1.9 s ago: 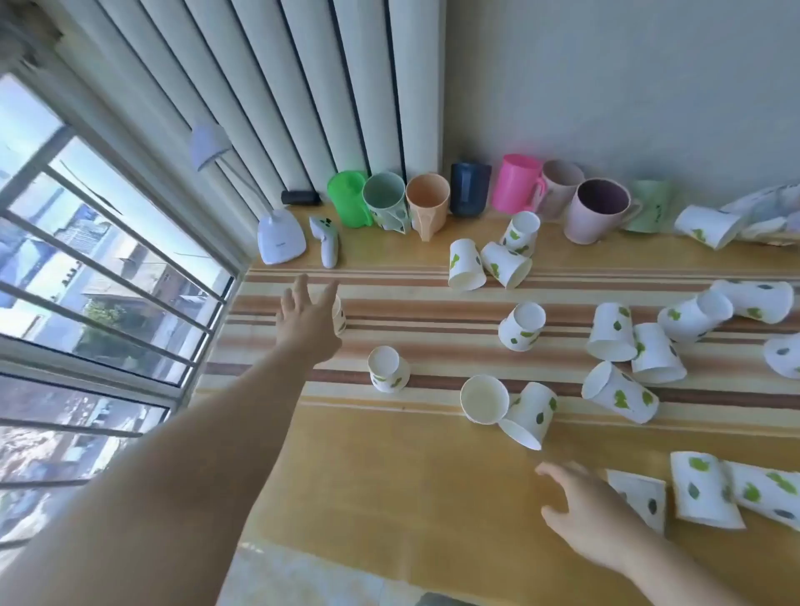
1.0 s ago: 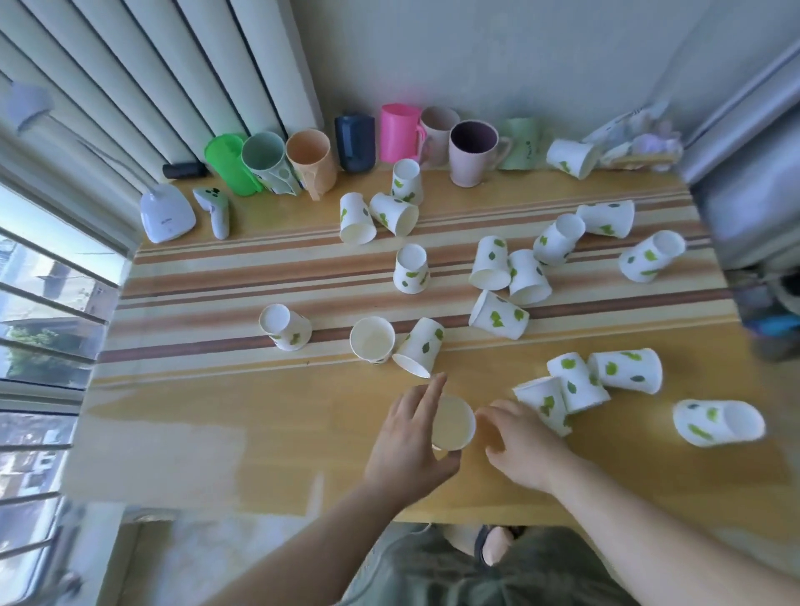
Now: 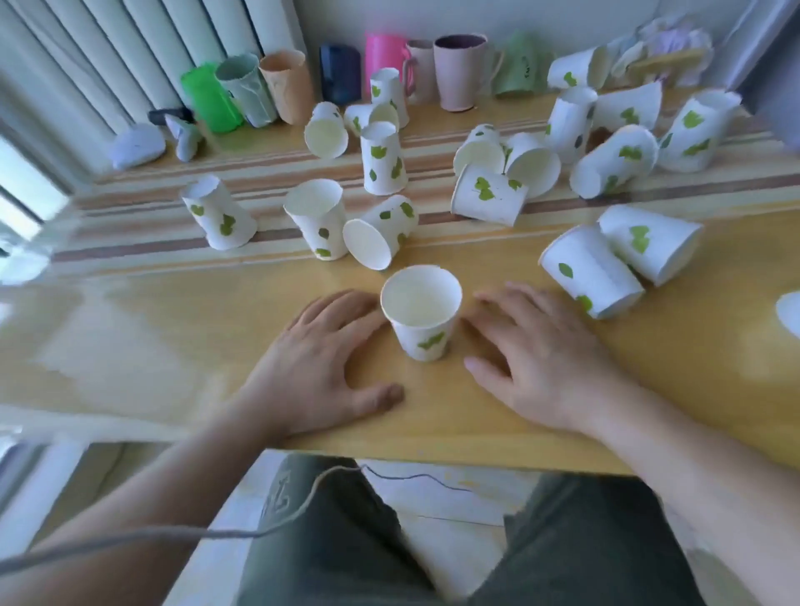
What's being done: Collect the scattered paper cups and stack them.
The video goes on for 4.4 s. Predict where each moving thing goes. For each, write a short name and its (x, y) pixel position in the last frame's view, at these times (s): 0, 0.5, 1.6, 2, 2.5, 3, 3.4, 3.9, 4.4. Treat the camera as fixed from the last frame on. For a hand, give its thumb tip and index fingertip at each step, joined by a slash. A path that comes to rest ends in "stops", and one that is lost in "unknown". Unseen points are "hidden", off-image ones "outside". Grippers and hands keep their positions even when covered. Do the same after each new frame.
white leaf-print paper cup: (422, 312) (422, 312) (463, 264) (471, 263) (466, 263) (461, 262) (468, 258) (491, 255) (497, 257)
white leaf-print paper cup: (590, 271) (590, 271) (505, 209) (486, 230) (488, 231) hidden hidden hidden hidden
white leaf-print paper cup: (650, 242) (650, 242) (650, 242) (642, 229) (633, 219) (512, 196) (477, 214) hidden hidden
white leaf-print paper cup: (380, 231) (380, 231) (380, 231) (380, 231) (380, 231) (380, 231) (380, 231) (380, 231) (410, 212)
left hand: (399, 387)/(391, 310) (440, 375)/(395, 298) (491, 292)/(465, 269) (488, 295)/(468, 266) (481, 291)/(465, 256) (481, 290)/(465, 232) (486, 286)/(468, 258) (405, 267)/(386, 214) (427, 232)/(397, 174)
right hand: (468, 363)/(470, 325) (506, 341)/(483, 330) (465, 228)/(553, 124) (614, 244)/(674, 168) (618, 239)/(659, 203) (523, 201)/(520, 149) (474, 269)/(479, 202) (472, 278)/(484, 208) (480, 275)/(492, 209)

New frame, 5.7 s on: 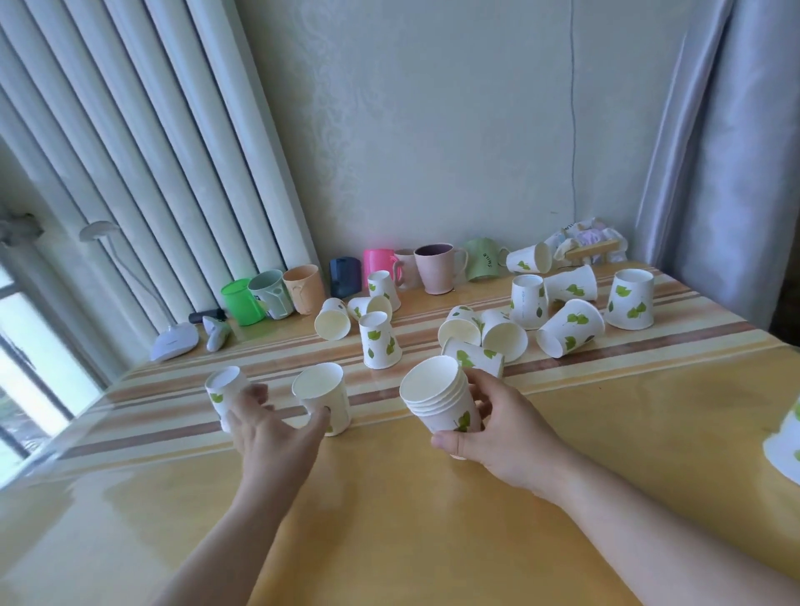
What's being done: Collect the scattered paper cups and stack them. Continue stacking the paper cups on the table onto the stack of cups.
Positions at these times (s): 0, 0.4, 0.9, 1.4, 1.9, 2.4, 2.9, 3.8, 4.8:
white leaf-print paper cup: (451, 419) (391, 413) (389, 411) (388, 409) (393, 411) (387, 409) (387, 408) (388, 408) (387, 402)
white leaf-print paper cup: (322, 397) (311, 391) (305, 359) (346, 345) (363, 363) hidden hidden hidden hidden
white leaf-print paper cup: (228, 392) (228, 392) (228, 392) (228, 392) (228, 392) (228, 392) (310, 384) (312, 339) hidden
left hand: (322, 412)/(274, 392) (345, 405)/(314, 392) (333, 362)/(317, 362) (378, 363)/(332, 317) (376, 397)/(338, 349) (241, 404)/(186, 389) (335, 377)/(311, 359) (327, 356)/(334, 348) (402, 415)/(391, 389)
right hand: (435, 443)/(442, 382) (377, 436)/(386, 375) (374, 427)/(390, 380) (375, 426)/(386, 380) (373, 428)/(386, 382) (372, 427)/(387, 380) (371, 427)/(385, 381) (372, 425)/(386, 376) (379, 431)/(386, 383)

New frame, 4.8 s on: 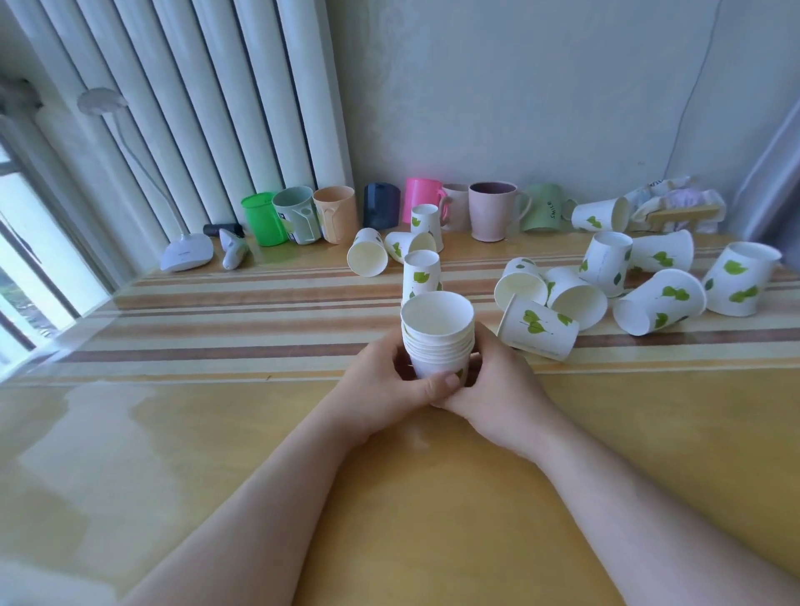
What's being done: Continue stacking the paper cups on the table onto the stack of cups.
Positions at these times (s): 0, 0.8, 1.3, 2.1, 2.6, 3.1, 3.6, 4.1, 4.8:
white leaf-print paper cup: (439, 359) (412, 339) (425, 347) (362, 312) (363, 314) (370, 316) (385, 323) (381, 322) (404, 327)
white leaf-print paper cup: (539, 329) (525, 328) (528, 283) hidden hidden hidden hidden hidden hidden
white leaf-print paper cup: (421, 274) (421, 274) (421, 274) (421, 274) (424, 289) (454, 305) (459, 243) (422, 274) hidden
white leaf-print paper cup: (521, 284) (521, 284) (521, 284) (521, 284) (521, 284) (521, 284) (521, 284) (521, 284) (505, 279)
left hand: (459, 378)/(442, 344) (436, 357)/(417, 325) (450, 374)/(434, 311) (376, 335)/(355, 301) (379, 331)/(356, 294) (383, 336)/(362, 295) (398, 346)/(379, 286) (398, 342)/(378, 288) (428, 345)/(404, 301)
right hand: (425, 391)/(439, 337) (511, 351)/(542, 300) (517, 299)/(548, 257) (449, 386)/(437, 341) (414, 284)/(434, 286) (449, 332)/(450, 287) (421, 245)/(432, 233) (409, 295)/(420, 268) (483, 315)/(501, 281)

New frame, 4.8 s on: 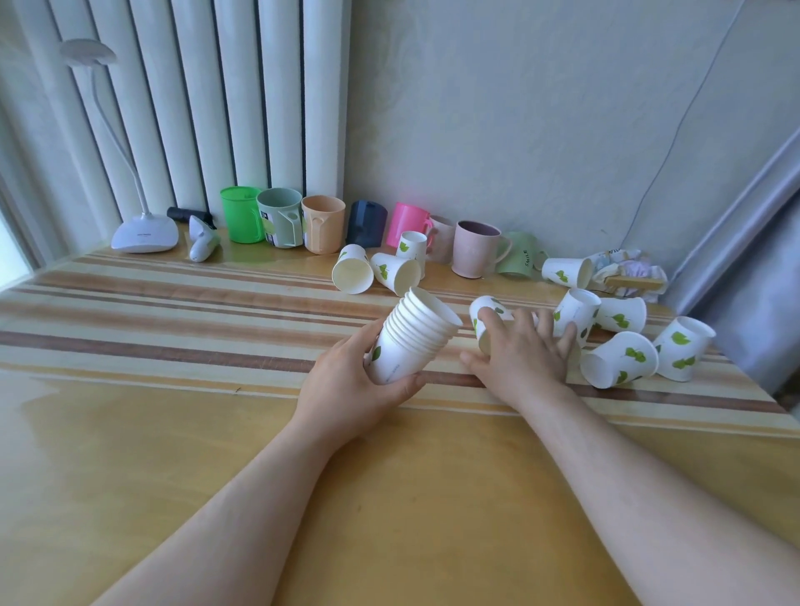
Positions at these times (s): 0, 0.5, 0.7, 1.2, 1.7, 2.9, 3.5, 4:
white leaf-print paper cup: (396, 355) (395, 355) (399, 360) (398, 364) (439, 355) (454, 354) stops
white leaf-print paper cup: (489, 319) (491, 312) (504, 303) (468, 310) hidden hidden hidden hidden
white leaf-print paper cup: (351, 270) (351, 270) (351, 270) (351, 270) (351, 270) (368, 279) (459, 279) (462, 275)
left hand: (420, 376)/(398, 328) (420, 376)/(399, 328) (423, 383)/(405, 323) (403, 392)/(404, 324) (425, 406)/(414, 358) (388, 281)/(349, 271) (494, 294)/(471, 221) (489, 293)/(468, 252)
right hand: (465, 350)/(485, 319) (477, 331)/(506, 300) (515, 305)/(523, 277) (445, 342)/(475, 290) (412, 373)/(443, 337) (432, 369)/(458, 331) (431, 367)/(461, 319) (432, 363)/(461, 323)

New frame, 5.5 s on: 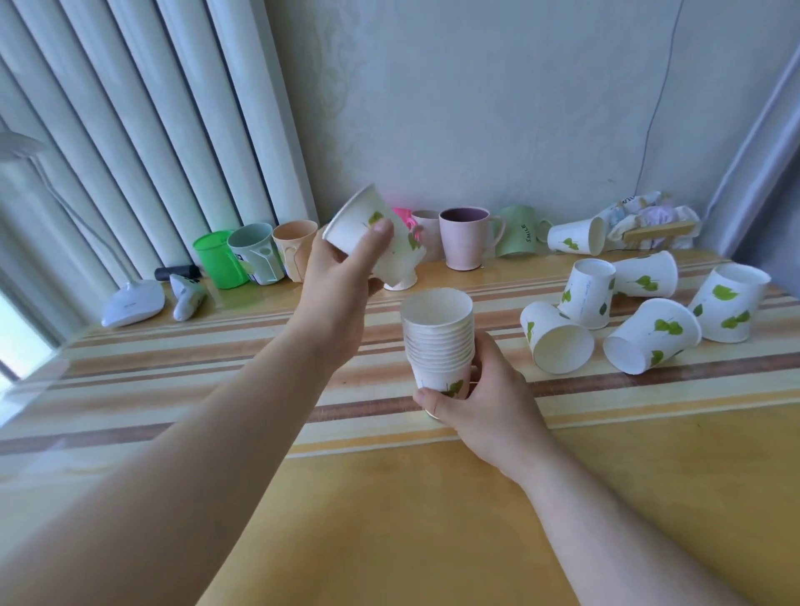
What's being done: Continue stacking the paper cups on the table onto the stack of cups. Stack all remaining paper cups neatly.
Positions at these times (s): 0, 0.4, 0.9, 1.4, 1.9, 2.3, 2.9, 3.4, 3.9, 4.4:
white leaf-print paper cup: (374, 235) (421, 290) hidden hidden hidden hidden hidden hidden hidden hidden
white leaf-print paper cup: (401, 279) (401, 279) (401, 279) (393, 256) (359, 303) hidden hidden hidden hidden hidden
white leaf-print paper cup: (556, 339) (556, 339) (556, 339) (556, 339) (556, 339) (556, 339) (556, 339) (556, 339) (539, 331) (548, 329)
left hand: (395, 229)/(384, 222) (455, 313)/(412, 249) (408, 296)/(381, 257) (403, 272)/(377, 269) (389, 319)/(373, 314) (403, 268)/(377, 244) (447, 326)/(426, 296) (462, 394)/(436, 365) (469, 402)/(442, 368) (458, 404)/(442, 342)
right hand: (417, 395)/(444, 341) (417, 394)/(444, 339) (420, 397)/(444, 349) (420, 399)/(444, 355) (419, 397)/(444, 343) (418, 398)/(443, 342) (414, 392)/(443, 341) (423, 412)/(439, 342) (511, 355)/(535, 303) (583, 301)/(595, 296)

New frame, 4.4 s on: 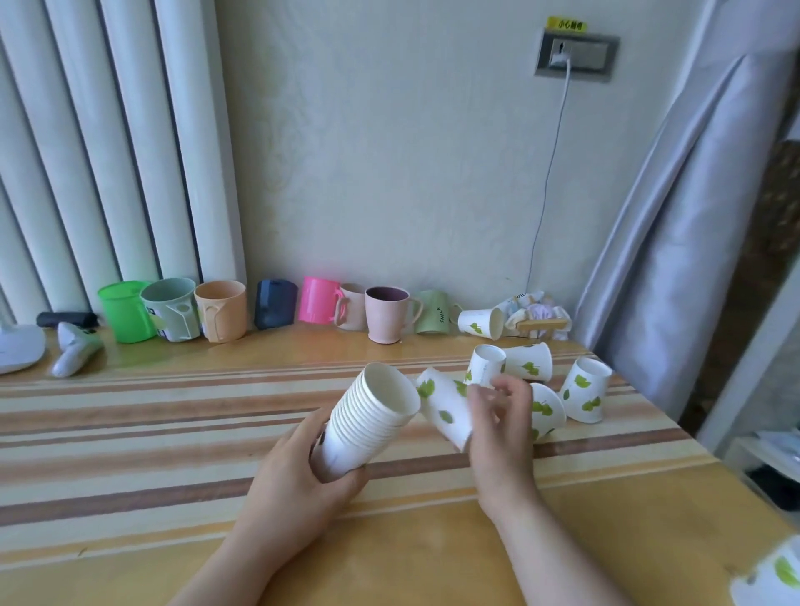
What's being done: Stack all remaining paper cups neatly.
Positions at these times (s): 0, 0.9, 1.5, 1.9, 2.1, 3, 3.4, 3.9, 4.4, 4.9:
white leaf-print paper cup: (340, 452) (346, 452) (364, 467) (361, 468) (365, 468) (362, 458) stops
white leaf-print paper cup: (545, 410) (545, 410) (509, 417) (509, 397) (494, 395) hidden hidden hidden hidden hidden
white leaf-print paper cup: (448, 406) (423, 398) hidden hidden hidden hidden hidden hidden hidden hidden
white leaf-print paper cup: (485, 366) (485, 366) (485, 366) (485, 366) (485, 366) (485, 366) (489, 393) (492, 395) (476, 369) (436, 384)
left hand: (363, 478)/(354, 415) (367, 475)/(354, 404) (390, 496)/(380, 420) (389, 494)/(378, 420) (391, 496)/(379, 420) (389, 477)/(372, 413) stops
right hand: (473, 384)/(485, 379) (470, 371)/(460, 345) (521, 409)/(533, 435) (525, 383)/(534, 375) (513, 382)/(502, 370) (478, 408)/(505, 345) (476, 398)/(512, 402) (481, 402)/(501, 384) (460, 394)/(473, 354) (443, 407)/(461, 357)

